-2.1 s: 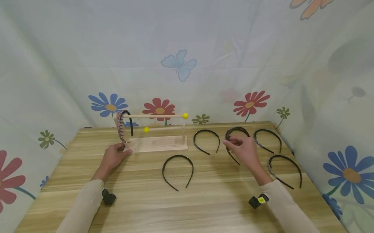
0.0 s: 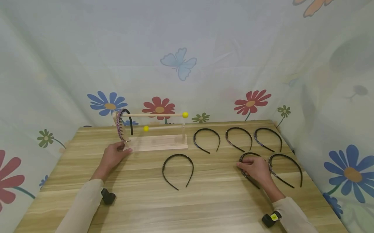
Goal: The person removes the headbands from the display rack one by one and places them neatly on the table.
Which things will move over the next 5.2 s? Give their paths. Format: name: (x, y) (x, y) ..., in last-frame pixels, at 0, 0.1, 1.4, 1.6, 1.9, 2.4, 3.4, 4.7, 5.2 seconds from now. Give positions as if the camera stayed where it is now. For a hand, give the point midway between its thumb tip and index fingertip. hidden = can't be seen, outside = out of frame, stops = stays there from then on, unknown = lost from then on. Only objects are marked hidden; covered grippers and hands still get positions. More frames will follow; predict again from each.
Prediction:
black headband with pink rhinestones: (124, 124) (124, 124) (124, 124) (124, 124) (124, 124) (124, 124) (124, 124) (127, 116) (136, 108)
right hand: (234, 162) (234, 162) (201, 133) (189, 130) (170, 128) (143, 128) (119, 132) (123, 122) (131, 115)

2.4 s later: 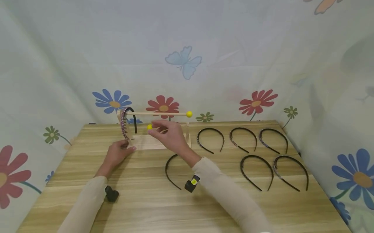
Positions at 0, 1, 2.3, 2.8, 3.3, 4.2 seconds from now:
black headband with pink rhinestones: (128, 122) (128, 122) (131, 114) (140, 107) (151, 104) (179, 104)
right hand: (147, 127) (123, 131) (127, 121) (135, 114) (146, 111) (172, 110)

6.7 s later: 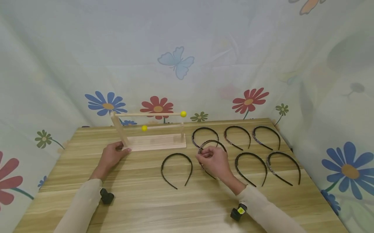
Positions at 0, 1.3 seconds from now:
black headband with pink rhinestones: (213, 156) (215, 167)
right hand: (194, 155) (196, 162)

